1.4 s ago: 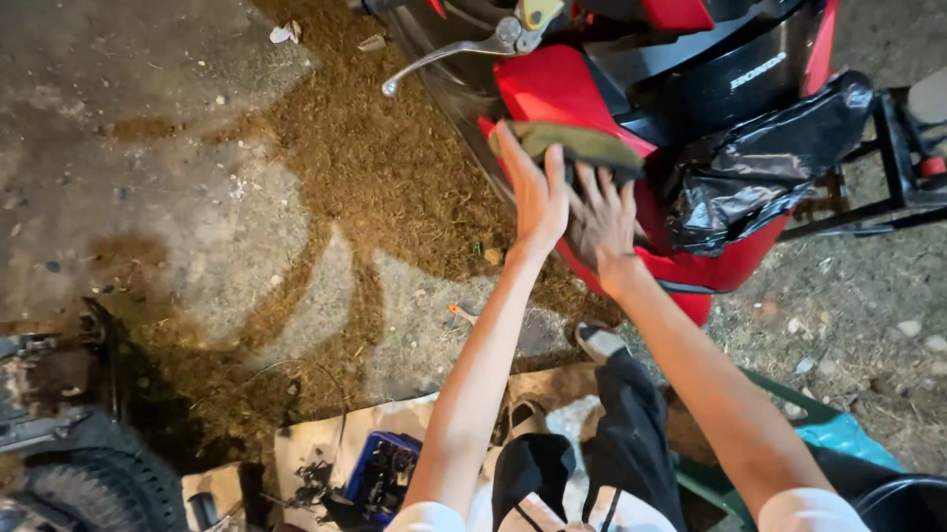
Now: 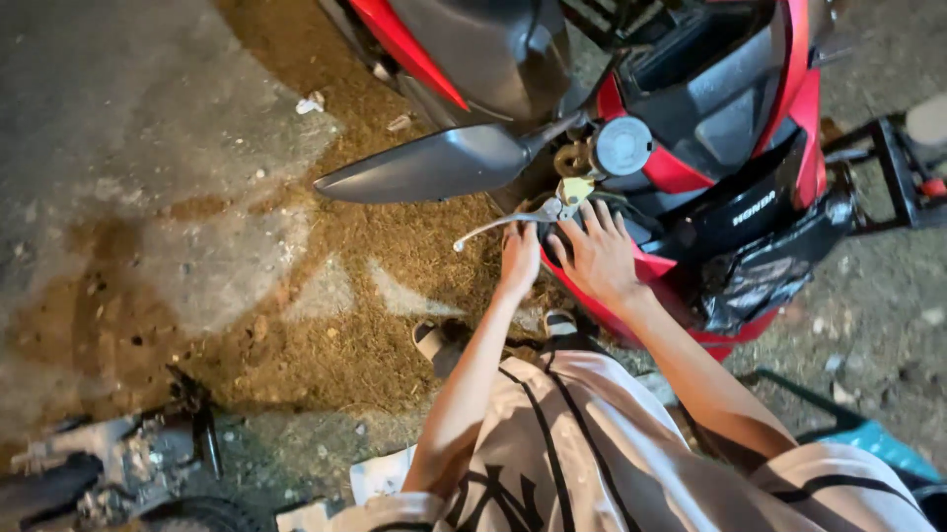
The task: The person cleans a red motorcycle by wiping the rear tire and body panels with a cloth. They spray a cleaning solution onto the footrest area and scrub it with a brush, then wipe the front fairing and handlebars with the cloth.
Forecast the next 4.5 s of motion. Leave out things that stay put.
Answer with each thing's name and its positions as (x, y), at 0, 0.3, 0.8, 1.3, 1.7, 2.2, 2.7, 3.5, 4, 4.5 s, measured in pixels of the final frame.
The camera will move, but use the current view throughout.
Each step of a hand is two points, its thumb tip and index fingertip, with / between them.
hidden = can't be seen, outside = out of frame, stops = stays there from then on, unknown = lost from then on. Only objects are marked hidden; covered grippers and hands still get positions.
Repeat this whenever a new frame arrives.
olive green and dark gray cloth: (577, 219) (569, 228) (622, 212) (627, 231) (636, 228) (615, 231) (588, 240) (533, 279) (464, 287) (373, 276)
left hand: (530, 217)/(524, 204) (531, 230)/(524, 206) (592, 236)/(577, 197) (602, 239)/(596, 202) (597, 237)/(596, 189) (575, 241)/(572, 203) (548, 247)/(552, 209) (533, 285)/(531, 260) (450, 268)/(463, 265) (374, 252)/(394, 264)
right hand: (557, 244)/(562, 223) (559, 259)/(552, 218) (596, 233)/(610, 213) (604, 267)/(616, 235) (596, 257)/(620, 225) (577, 260)/(597, 233) (572, 285)/(575, 249) (544, 300)/(565, 278) (455, 299)/(477, 266) (345, 288)/(387, 274)

